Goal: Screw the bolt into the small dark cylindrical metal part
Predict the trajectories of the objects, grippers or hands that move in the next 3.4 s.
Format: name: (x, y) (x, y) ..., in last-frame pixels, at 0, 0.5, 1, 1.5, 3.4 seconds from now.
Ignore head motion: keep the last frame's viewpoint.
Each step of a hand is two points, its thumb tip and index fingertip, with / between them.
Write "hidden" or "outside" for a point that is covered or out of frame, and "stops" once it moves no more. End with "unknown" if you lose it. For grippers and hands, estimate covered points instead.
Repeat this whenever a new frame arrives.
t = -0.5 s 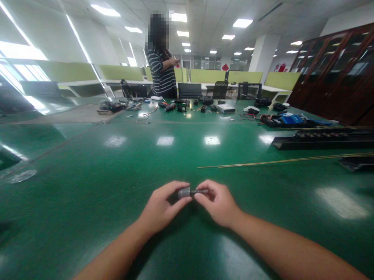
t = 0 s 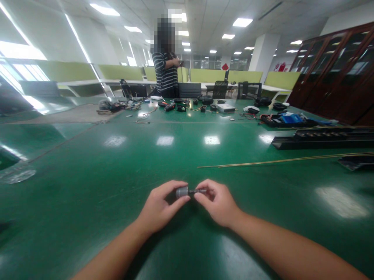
small dark cylindrical metal part with bolt: (184, 192) (183, 191) (181, 190) (177, 185) outside
left hand: (187, 197)/(187, 187) (185, 196)/(185, 186) (185, 195)/(184, 185) (181, 188)/(179, 180) (122, 228)/(119, 207)
right hand: (196, 196)/(196, 194) (196, 195)/(197, 193) (197, 195)/(197, 193) (204, 181)/(203, 187) (192, 200)/(195, 204)

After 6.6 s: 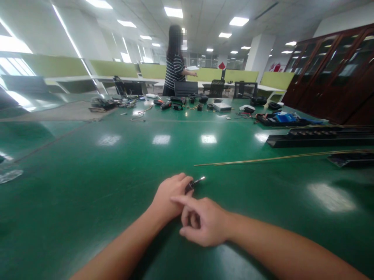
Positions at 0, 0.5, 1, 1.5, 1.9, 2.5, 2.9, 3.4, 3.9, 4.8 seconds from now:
small dark cylindrical metal part with bolt: (190, 186) (188, 185) (175, 186) (182, 187) (183, 188) (185, 190) (185, 191) (185, 190) (182, 189) (179, 186)
left hand: (190, 190)/(191, 186) (188, 190)/(189, 185) (180, 191)/(180, 183) (181, 191)/(186, 185) (184, 193)/(187, 187) (188, 195)/(191, 188) (188, 197)/(191, 188) (188, 196)/(190, 186) (185, 196)/(187, 185) (181, 193)/(184, 182)
right hand: (183, 239)/(171, 203) (184, 238)/(174, 196) (197, 197)/(197, 179) (195, 203)/(191, 187) (195, 201)/(192, 186) (196, 197)/(191, 191) (193, 196)/(191, 192) (194, 195)/(192, 192) (194, 194)/(194, 192) (194, 192)/(195, 190)

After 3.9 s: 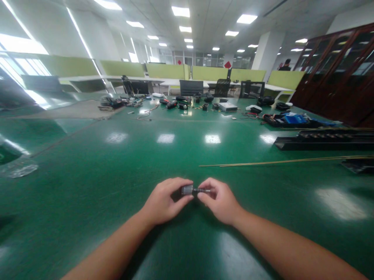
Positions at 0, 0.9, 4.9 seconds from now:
right hand: (199, 195)/(199, 192) (199, 192)/(200, 191) (190, 214)/(188, 216)

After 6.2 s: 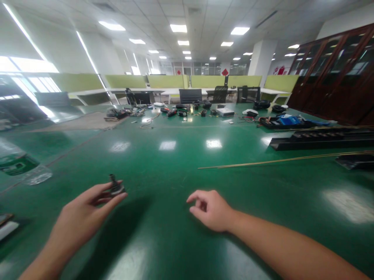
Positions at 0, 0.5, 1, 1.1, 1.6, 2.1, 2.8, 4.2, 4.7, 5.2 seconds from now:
small dark cylindrical metal part with bolt: (116, 189) (191, 184) (189, 186) (189, 186) (190, 188) (190, 188) (190, 190) (185, 186) (183, 185) (174, 175)
left hand: (138, 189)/(132, 182) (192, 189)/(194, 178) (193, 189)/(193, 180) (194, 189)/(194, 182) (191, 191)/(193, 184) (193, 191)/(196, 184) (195, 195)/(194, 187) (190, 191)/(189, 183) (188, 189)/(187, 181) (182, 177)/(176, 172)
right hand: (193, 210)/(187, 204) (198, 199)/(193, 180) (198, 201)/(192, 180) (198, 202)/(193, 180) (198, 201)/(195, 186) (198, 198)/(196, 186) (198, 193)/(196, 191) (198, 190)/(198, 191) (198, 190)/(199, 189) (196, 191)/(197, 192)

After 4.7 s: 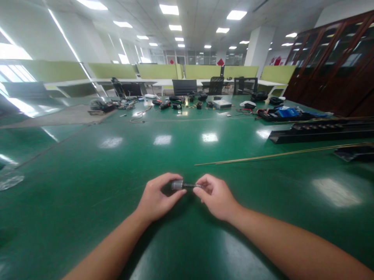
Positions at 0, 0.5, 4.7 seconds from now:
small dark cylindrical metal part with bolt: (178, 185) (168, 175) hidden
left hand: (184, 190)/(182, 181) (177, 176)/(170, 170) unknown
right hand: (195, 190)/(196, 188) (193, 192)/(194, 192) (161, 202)/(162, 208)

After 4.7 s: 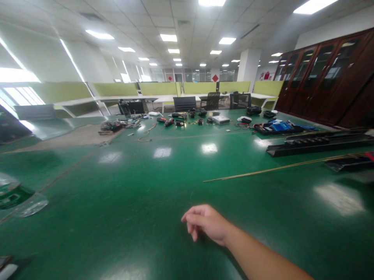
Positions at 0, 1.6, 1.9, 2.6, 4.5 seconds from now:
small dark cylindrical metal part with bolt: hidden hidden (180, 199) (181, 206) (181, 207)
right hand: (185, 217)/(183, 223) (186, 228)/(194, 231) (186, 218)/(192, 222) (185, 225)/(193, 226) unknown

